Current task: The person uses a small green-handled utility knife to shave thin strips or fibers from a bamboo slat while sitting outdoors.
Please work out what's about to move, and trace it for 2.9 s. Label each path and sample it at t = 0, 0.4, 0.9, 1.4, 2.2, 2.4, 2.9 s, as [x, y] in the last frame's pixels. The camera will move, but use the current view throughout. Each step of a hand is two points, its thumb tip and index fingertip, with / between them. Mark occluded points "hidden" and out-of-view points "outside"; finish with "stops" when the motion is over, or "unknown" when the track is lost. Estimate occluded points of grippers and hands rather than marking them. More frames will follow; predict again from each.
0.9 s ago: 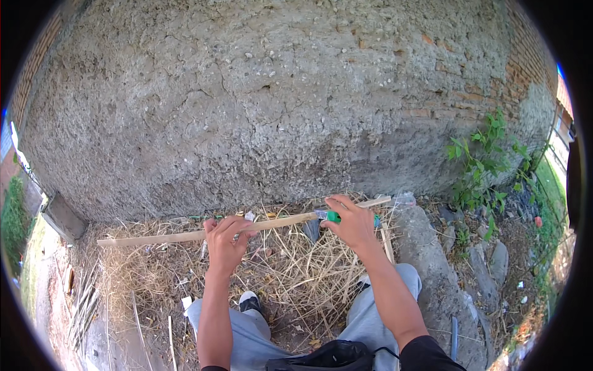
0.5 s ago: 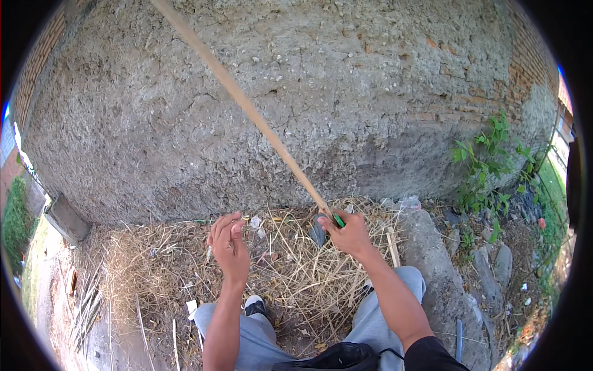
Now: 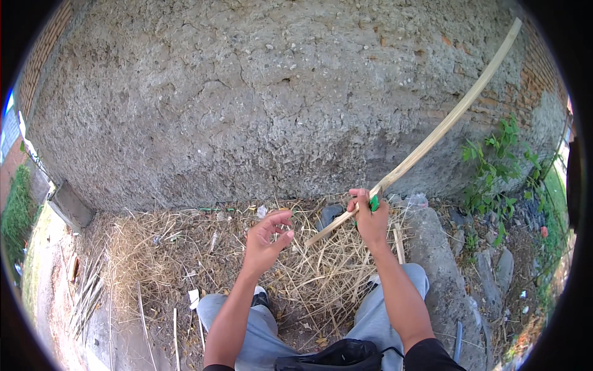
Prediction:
long bamboo slat: [428, 143] [423, 145] [427, 151] [421, 152] [367, 165] [348, 177] [346, 194]
green-handled utility knife: [373, 203] [360, 214] [359, 207] [343, 217] [329, 244] [325, 246] [340, 251]
left hand: [291, 234]/[289, 215] [301, 253]/[298, 219] [285, 236]/[282, 227] [302, 238]/[299, 230] [319, 263]/[312, 271] [318, 264]/[312, 276] [325, 268]/[316, 279]
right hand: [361, 190]/[351, 195] [350, 198]/[340, 206] [348, 193]/[339, 200] [332, 204]/[324, 211] [310, 247]/[310, 243] [306, 254]/[312, 246] [327, 259]/[345, 250]

